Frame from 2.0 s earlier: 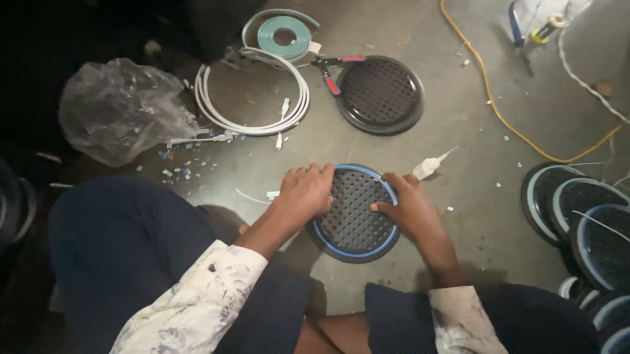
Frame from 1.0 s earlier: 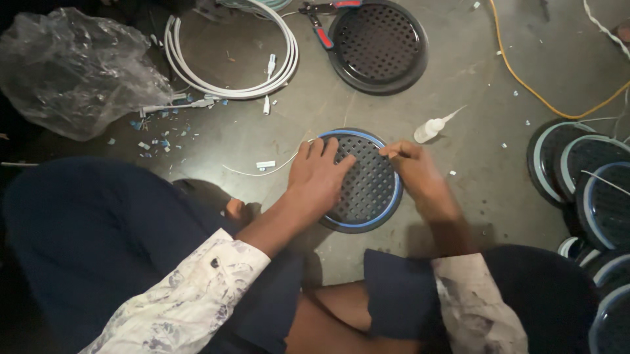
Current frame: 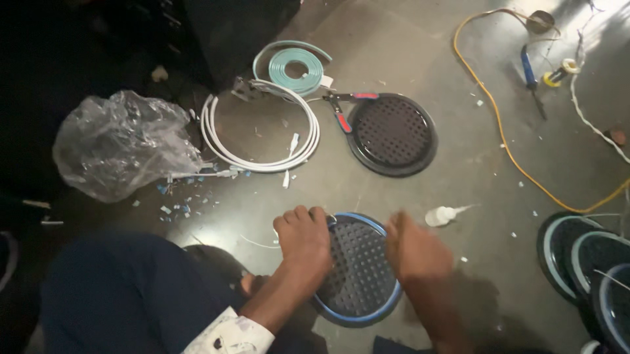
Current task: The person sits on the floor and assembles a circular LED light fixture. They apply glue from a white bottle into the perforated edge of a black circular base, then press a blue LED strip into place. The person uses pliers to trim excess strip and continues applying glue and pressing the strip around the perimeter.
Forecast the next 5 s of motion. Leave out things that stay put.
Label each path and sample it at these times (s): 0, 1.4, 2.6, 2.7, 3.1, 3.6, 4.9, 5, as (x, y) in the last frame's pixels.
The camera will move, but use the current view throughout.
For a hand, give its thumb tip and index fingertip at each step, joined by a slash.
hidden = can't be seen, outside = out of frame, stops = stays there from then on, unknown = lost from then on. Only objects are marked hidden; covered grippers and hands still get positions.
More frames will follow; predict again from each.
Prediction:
black perforated round base with blue LED strip: (353, 268) (333, 265) (333, 266) (334, 265) (333, 264) stops
red and blue handled pliers: (343, 105) (357, 253) (333, 240) (332, 240) (329, 236) stops
left hand: (324, 242)/(312, 210) (318, 213)/(313, 208) stops
right hand: (389, 224)/(397, 222) (353, 257)/(358, 238) (326, 242)/(328, 258) (326, 242)/(329, 257) (325, 241)/(330, 250) stops

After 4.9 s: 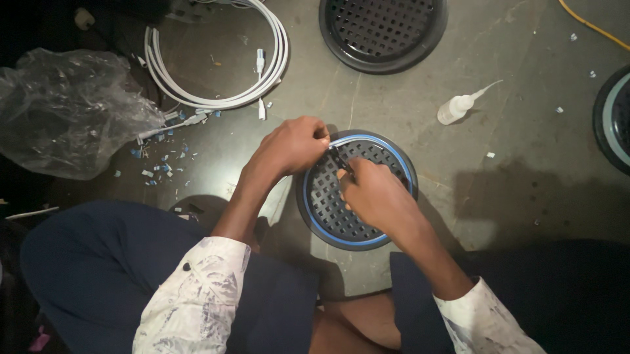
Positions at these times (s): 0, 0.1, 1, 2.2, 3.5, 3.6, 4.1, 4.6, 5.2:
black perforated round base with blue LED strip: (357, 190) (358, 189) (348, 193) (342, 198) (344, 198) (345, 199) (344, 200) (344, 197) (348, 196)
red and blue handled pliers: (344, 164) (344, 164) (373, 173) (371, 157) (378, 161) (377, 162) (379, 160) (378, 152) (408, 169)
left hand: (324, 142)/(323, 138) (322, 142)/(323, 139) (357, 130)/(363, 132) (363, 128)/(363, 132) (365, 133)/(367, 137) (365, 134)/(367, 138) (363, 134)/(366, 136) (364, 134)/(366, 136) (315, 141)/(322, 136)
right hand: (341, 173)/(349, 179) (343, 174)/(350, 182) (367, 162)/(365, 175) (376, 157)/(383, 140) (372, 152)/(395, 159) (374, 152)/(392, 153) (372, 153)/(393, 151) (376, 148)/(397, 146) (399, 167)/(427, 157)

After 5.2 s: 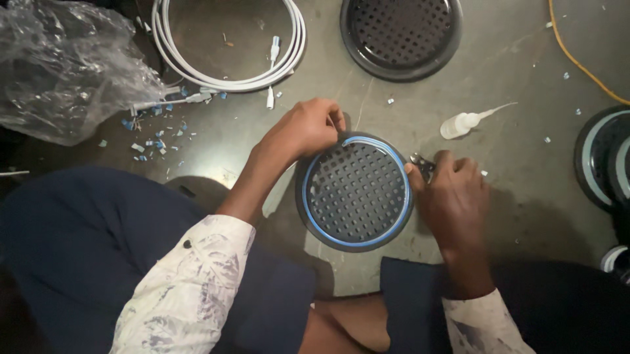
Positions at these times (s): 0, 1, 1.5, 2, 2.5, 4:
red and blue handled pliers: (425, 169) (460, 185) stops
left hand: (332, 132)/(338, 129) (355, 129)/(354, 123) (365, 137)/(368, 131) (362, 135)/(366, 129) (344, 134)/(347, 125) (331, 134)/(357, 124)
right hand: (409, 170)/(437, 164) (388, 145)/(396, 143) (385, 146)/(389, 142) (381, 146)/(386, 144) (393, 148)/(391, 142) (395, 156)/(378, 135)

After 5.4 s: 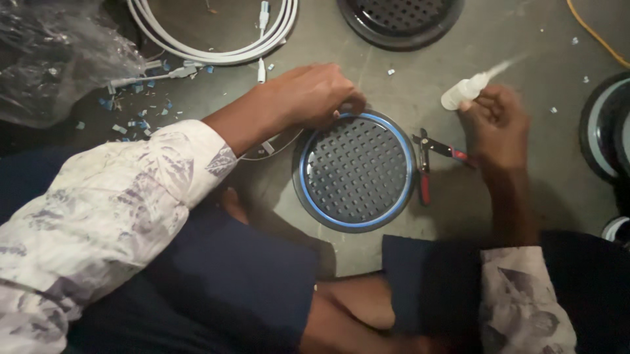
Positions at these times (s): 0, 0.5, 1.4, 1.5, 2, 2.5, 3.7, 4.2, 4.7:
white glue bottle with long nozzle: (464, 91) (435, 90) (451, 137) (440, 133) (424, 130) (421, 127) (447, 128) (443, 132) (474, 130)
right hand: (466, 105)/(476, 96) (426, 100)/(441, 79) (448, 145)/(459, 121) (443, 142)/(447, 118) (426, 139)/(428, 118) (424, 137)/(425, 117) (450, 136)/(453, 119) (446, 142)/(449, 123) (465, 135)/(477, 121)

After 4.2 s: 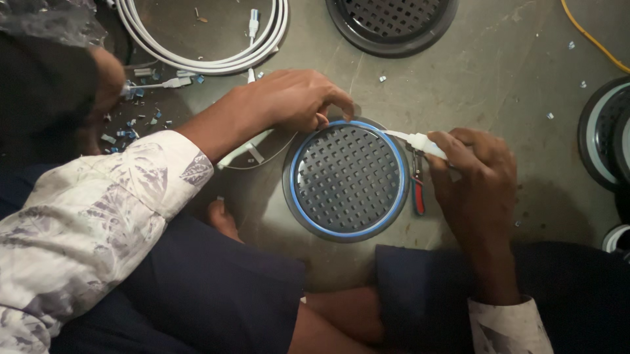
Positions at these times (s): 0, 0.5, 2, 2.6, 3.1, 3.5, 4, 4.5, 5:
black perforated round base with blue LED strip: (346, 179) (346, 181) (351, 184) (344, 183) (403, 212) outside outside hidden hidden
white glue bottle with long nozzle: (429, 146) (460, 144) (467, 127) (456, 119) stops
left hand: (318, 127)/(351, 118) (319, 129)/(351, 119) (323, 122)/(330, 116) (335, 130)/(311, 115) (334, 126)/(310, 127) (334, 101)/(306, 106) (331, 114)/(307, 110) (289, 60)/(263, 64) (246, 22)/(213, 3)
right hand: (433, 156)/(436, 137) (452, 150)/(464, 136) (461, 136)/(491, 126) (371, 212)/(400, 220) (457, 232)/(499, 208) outside outside (569, 350)/(598, 330) (311, 192)/(303, 181)

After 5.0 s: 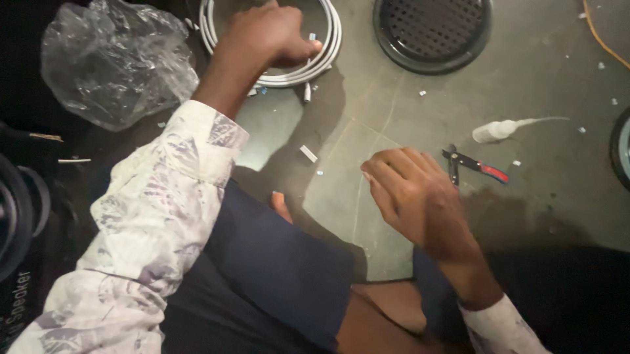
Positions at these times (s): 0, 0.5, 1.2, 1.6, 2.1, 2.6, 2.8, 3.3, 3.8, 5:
plain black perforated round base: (433, 24) (433, 24) (433, 24) (433, 24) (433, 24) (451, 4) outside (372, 136) (365, 167) (371, 169)
left hand: (316, 46)/(288, 33) (316, 48)/(285, 28) (316, 48)/(285, 29) (297, 8)/outside (402, 51)/(384, 27) (447, 7)/outside outside (380, 101)/(378, 79) (360, 110)/(351, 101) outside
right hand: (373, 181)/(367, 170) (367, 180)/(364, 175) (369, 179)/(364, 173) (371, 178)/(366, 172) (359, 187)/(355, 182) (368, 195)/(361, 187) (373, 197)/(368, 187) (434, 162)/(442, 166) (392, 176)/(421, 142) (390, 178)/(422, 150)

